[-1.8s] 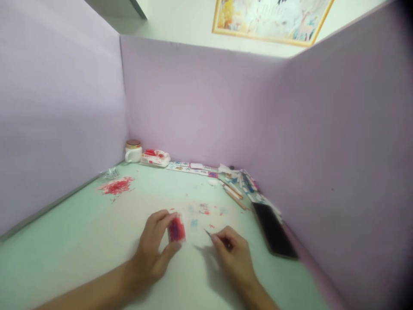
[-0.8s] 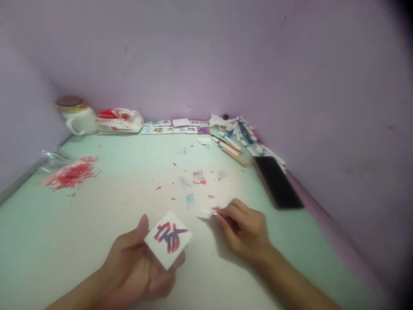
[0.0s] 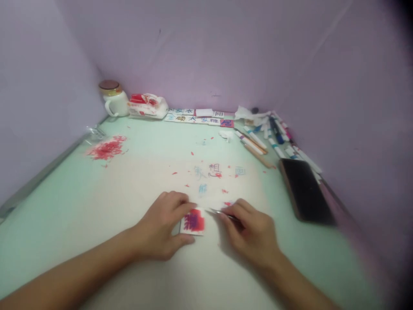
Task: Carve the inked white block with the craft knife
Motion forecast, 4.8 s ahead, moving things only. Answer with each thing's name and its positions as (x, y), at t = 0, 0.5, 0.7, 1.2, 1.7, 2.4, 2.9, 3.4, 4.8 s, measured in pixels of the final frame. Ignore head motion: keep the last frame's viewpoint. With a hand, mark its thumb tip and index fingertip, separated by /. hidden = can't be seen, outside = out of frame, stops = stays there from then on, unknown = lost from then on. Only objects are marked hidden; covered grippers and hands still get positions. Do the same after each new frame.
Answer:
metal craft knife: (229, 218) (227, 217) (225, 220) (225, 222) (226, 222) (226, 218) (226, 221) (224, 222) (222, 223)
left hand: (192, 236)/(196, 210) (194, 236)/(197, 213) (196, 237)/(197, 213) (197, 236)/(198, 215) (197, 236)/(197, 217) (196, 236)/(198, 218) (186, 231)/(201, 221) (194, 233)/(197, 211) (195, 233)/(197, 215)
right hand: (224, 214)/(223, 218) (222, 216)/(222, 214) (218, 217)/(217, 216) (214, 220)/(214, 222) (213, 218)/(217, 225) (213, 219)/(217, 224) (222, 219)/(222, 223) (219, 222)/(214, 221) (220, 223)/(213, 221)

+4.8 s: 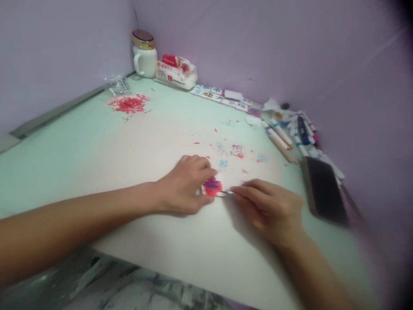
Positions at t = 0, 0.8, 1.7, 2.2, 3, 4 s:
inked white carving block: (212, 188) (212, 187) (210, 184) (207, 184) (208, 172) (208, 177)
metal craft knife: (243, 194) (242, 191) (259, 186) (246, 188) (248, 177) (238, 181)
left hand: (211, 197)/(215, 183) (212, 196)/(214, 184) (215, 200)/(210, 176) (207, 194)/(214, 177) (210, 183)/(209, 170) (212, 188)/(208, 175)
right hand: (241, 193)/(232, 191) (240, 189)/(230, 189) (252, 185)/(245, 184) (242, 184)/(236, 187) (240, 169)/(234, 173) (229, 176)/(229, 183)

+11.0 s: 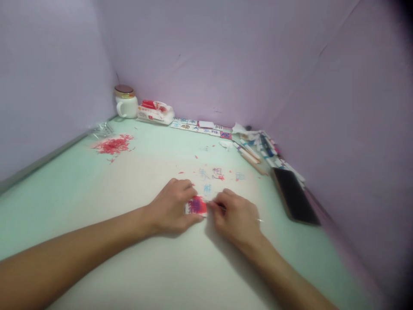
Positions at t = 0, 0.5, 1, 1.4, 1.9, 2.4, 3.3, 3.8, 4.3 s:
metal craft knife: (225, 208) (225, 209) (225, 207) (226, 209) (226, 212) (227, 217) (228, 220) (228, 213) (229, 211)
right hand: (214, 202)/(216, 210) (213, 203)/(216, 211) (215, 202)/(217, 210) (215, 204)/(217, 212) (215, 207)/(218, 215) (216, 209)/(219, 218) (217, 212)/(220, 222) (219, 208)/(221, 216) (222, 204)/(222, 209)

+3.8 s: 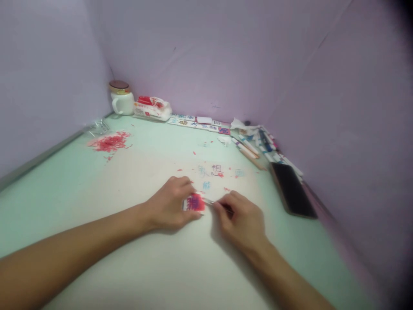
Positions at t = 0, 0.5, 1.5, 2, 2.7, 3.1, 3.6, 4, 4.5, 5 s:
metal craft knife: (226, 208) (227, 206) (228, 197) (226, 203) (225, 207) (226, 207) (226, 207) (227, 210) stops
right hand: (217, 203)/(219, 211) (221, 200)/(220, 204) (221, 194)/(221, 198) (218, 199)/(219, 206) (215, 200)/(216, 208) (215, 203)/(217, 210) (214, 202)/(218, 210) (214, 204)/(218, 212) stops

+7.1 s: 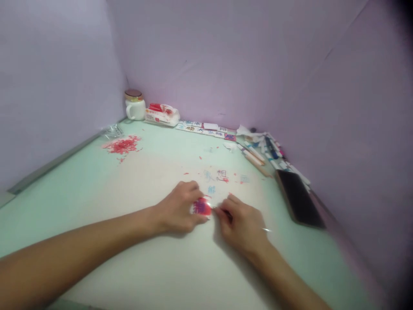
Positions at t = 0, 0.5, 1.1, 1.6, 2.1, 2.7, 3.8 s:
inked white carving block: (201, 207) (202, 207) (204, 206) (197, 197) (199, 202) (200, 210) (201, 210)
metal craft knife: (231, 215) (233, 218) (233, 205) (242, 200) (242, 201) (230, 213) (232, 213)
left hand: (207, 219)/(204, 206) (207, 218)/(204, 206) (208, 217)/(203, 203) (201, 180)/(200, 192) (201, 214)/(204, 196) (203, 220)/(204, 204) (204, 219)/(204, 205)
right hand: (220, 209)/(223, 218) (220, 211)/(223, 220) (227, 203)/(226, 208) (234, 195)/(232, 200) (231, 198)/(231, 202) (222, 208)/(222, 215) (220, 208)/(223, 216)

